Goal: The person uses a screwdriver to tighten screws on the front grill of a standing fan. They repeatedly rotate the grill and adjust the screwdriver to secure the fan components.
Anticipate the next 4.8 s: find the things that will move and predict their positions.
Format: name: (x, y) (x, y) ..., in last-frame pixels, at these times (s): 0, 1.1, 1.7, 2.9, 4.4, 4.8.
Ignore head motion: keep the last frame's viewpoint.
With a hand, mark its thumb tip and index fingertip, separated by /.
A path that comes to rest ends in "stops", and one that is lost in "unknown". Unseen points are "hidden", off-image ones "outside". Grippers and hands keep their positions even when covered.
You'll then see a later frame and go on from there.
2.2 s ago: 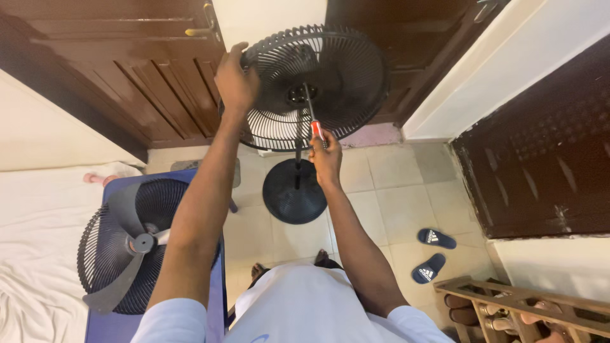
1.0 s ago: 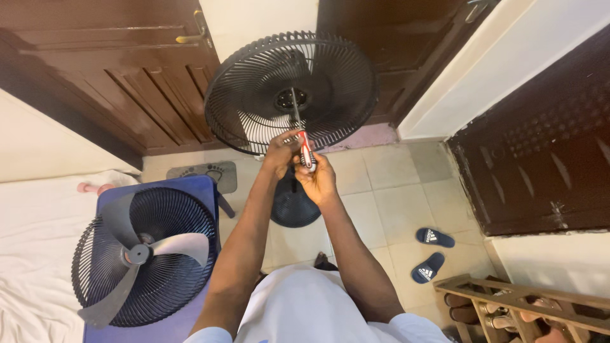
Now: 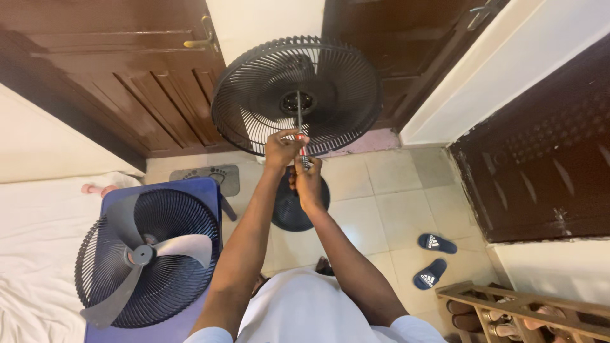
right hand: (300, 157)/(302, 161) (316, 151)/(302, 154) (300, 155)/(303, 158) (307, 156)/(300, 157) (317, 149)/(306, 159) (316, 145)/(299, 150)

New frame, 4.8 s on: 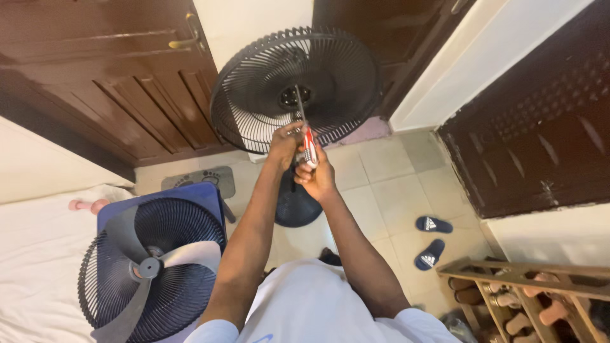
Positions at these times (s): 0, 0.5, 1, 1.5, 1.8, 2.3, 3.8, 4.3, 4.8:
black rear fan grill: (295, 91) (295, 91) (295, 91) (295, 91) (308, 94) (302, 95) (309, 92) stops
left hand: (307, 130)/(306, 124) (308, 131)/(303, 127) (311, 129)/(304, 125) (273, 60)/(241, 26) (242, 81)/(242, 60) (251, 68)/(252, 51) (308, 134)/(306, 125) (311, 131)/(301, 126) (302, 131)/(298, 123)
right hand: (319, 143)/(302, 149) (316, 151)/(315, 153) (303, 154)/(312, 152) (303, 157)/(315, 150) (306, 152)/(310, 146) (309, 147)/(314, 135) (311, 151)/(321, 148) (304, 156)/(317, 150) (302, 153)/(312, 148)

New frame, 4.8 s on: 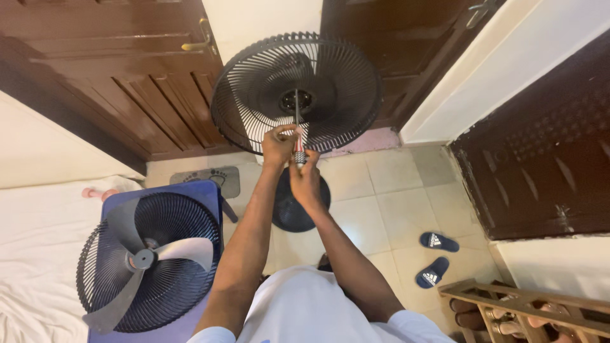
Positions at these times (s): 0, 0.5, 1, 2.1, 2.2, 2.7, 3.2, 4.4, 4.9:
screwdriver with red and white handle: (298, 131) (302, 133) (301, 133) (300, 133) (300, 133) (304, 137) (308, 144) (317, 138) (314, 135)
black rear fan grill: (295, 94) (295, 94) (295, 94) (295, 94) (295, 94) (295, 94) (298, 110) (308, 99) (304, 99)
left hand: (297, 136)/(294, 129) (303, 136)/(305, 132) (303, 132)/(305, 131) (301, 132)/(303, 130) (307, 137)/(299, 131) (286, 105)/(273, 93) (265, 85)/(271, 67) (267, 76)/(275, 54) (257, 72)/(260, 52)
right hand: (293, 158)/(304, 154) (307, 153)/(299, 155) (314, 152)/(302, 158) (310, 150)/(300, 160) (297, 155)/(303, 158) (299, 155)/(302, 160) (305, 160)/(309, 165) (314, 154)/(315, 161) (312, 148)/(313, 155)

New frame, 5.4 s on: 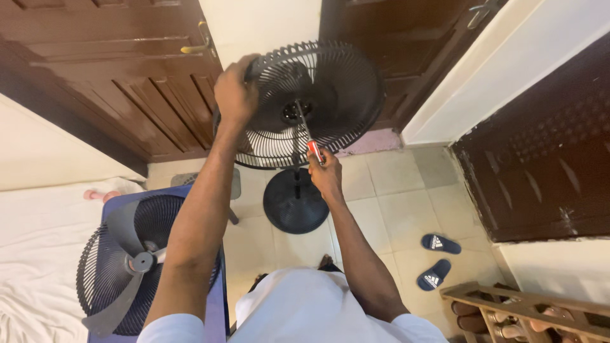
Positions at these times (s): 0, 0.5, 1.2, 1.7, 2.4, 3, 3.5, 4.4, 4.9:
screwdriver with red and white handle: (310, 137) (310, 136) (310, 134) (312, 140) (311, 137) (310, 134) (300, 132) stops
left hand: (253, 73)/(256, 56) (253, 76)/(258, 53) (257, 70)/(257, 53) (258, 75)/(264, 57) (259, 77)/(261, 54) (252, 71)/(252, 55) (252, 72)/(231, 47) (304, 137)/(296, 136) (301, 138)/(293, 133)
right hand: (308, 152)/(309, 155) (309, 150)/(310, 154) (309, 147)/(309, 152) (312, 154)/(313, 157) (312, 150)/(312, 155) (309, 146)/(318, 143) (299, 146)/(298, 149) (294, 161)/(302, 154) (297, 158)/(306, 155)

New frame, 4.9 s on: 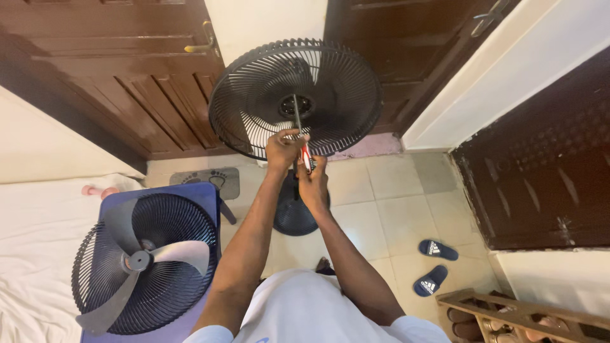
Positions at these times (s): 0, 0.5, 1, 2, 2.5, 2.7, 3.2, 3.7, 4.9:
screwdriver with red and white handle: (301, 134) (304, 135) (307, 133) (307, 146) (317, 150) (315, 148) (305, 142) (311, 169) (320, 176)
black rear fan grill: (295, 100) (295, 100) (295, 100) (295, 100) (295, 100) (295, 100) (299, 79) (295, 99) (306, 126)
left hand: (305, 140)/(297, 135) (301, 137)/(301, 131) (304, 144)/(305, 129) (297, 161)/(300, 158) (232, 77)/(240, 82) (254, 61)/(253, 24) (258, 86)/(269, 49) (275, 115)/(283, 77) (287, 100)/(291, 94)
right hand: (301, 161)/(310, 158) (313, 157)/(302, 162) (317, 155)/(305, 164) (319, 161)/(310, 165) (315, 164)/(315, 167) (320, 158)/(308, 157) (304, 148)/(307, 148) (309, 174)/(312, 170) (314, 184)/(317, 183)

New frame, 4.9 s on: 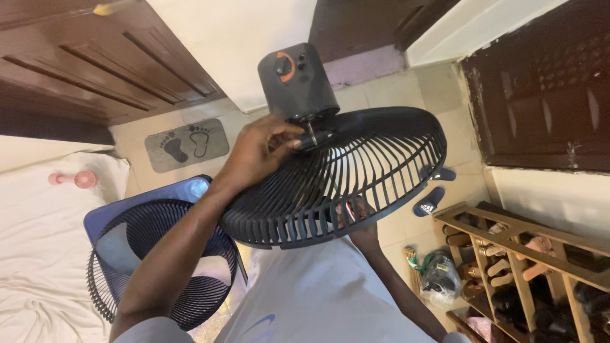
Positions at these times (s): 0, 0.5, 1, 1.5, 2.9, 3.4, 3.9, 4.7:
screwdriver with red and white handle: (344, 196) (339, 195) (338, 186) (338, 185) (320, 182) (324, 176) (324, 175) (319, 190)
black rear fan grill: (332, 173) (330, 156) (333, 140) (326, 136) (306, 125) stops
left hand: (300, 144)/(304, 130) (307, 128)/(318, 111) (301, 125)/(319, 111) (291, 114)/(299, 115) (305, 173)/(322, 163) (329, 168)/(328, 166) (327, 171)/(328, 168) (320, 201)/(326, 182)
right hand: (339, 209)/(342, 207) (336, 203)/(338, 203) (339, 200)/(338, 198) (337, 198)/(339, 195) (329, 194)/(314, 192) (322, 209)/(323, 205) (329, 209)/(334, 204) (328, 218)/(318, 218)

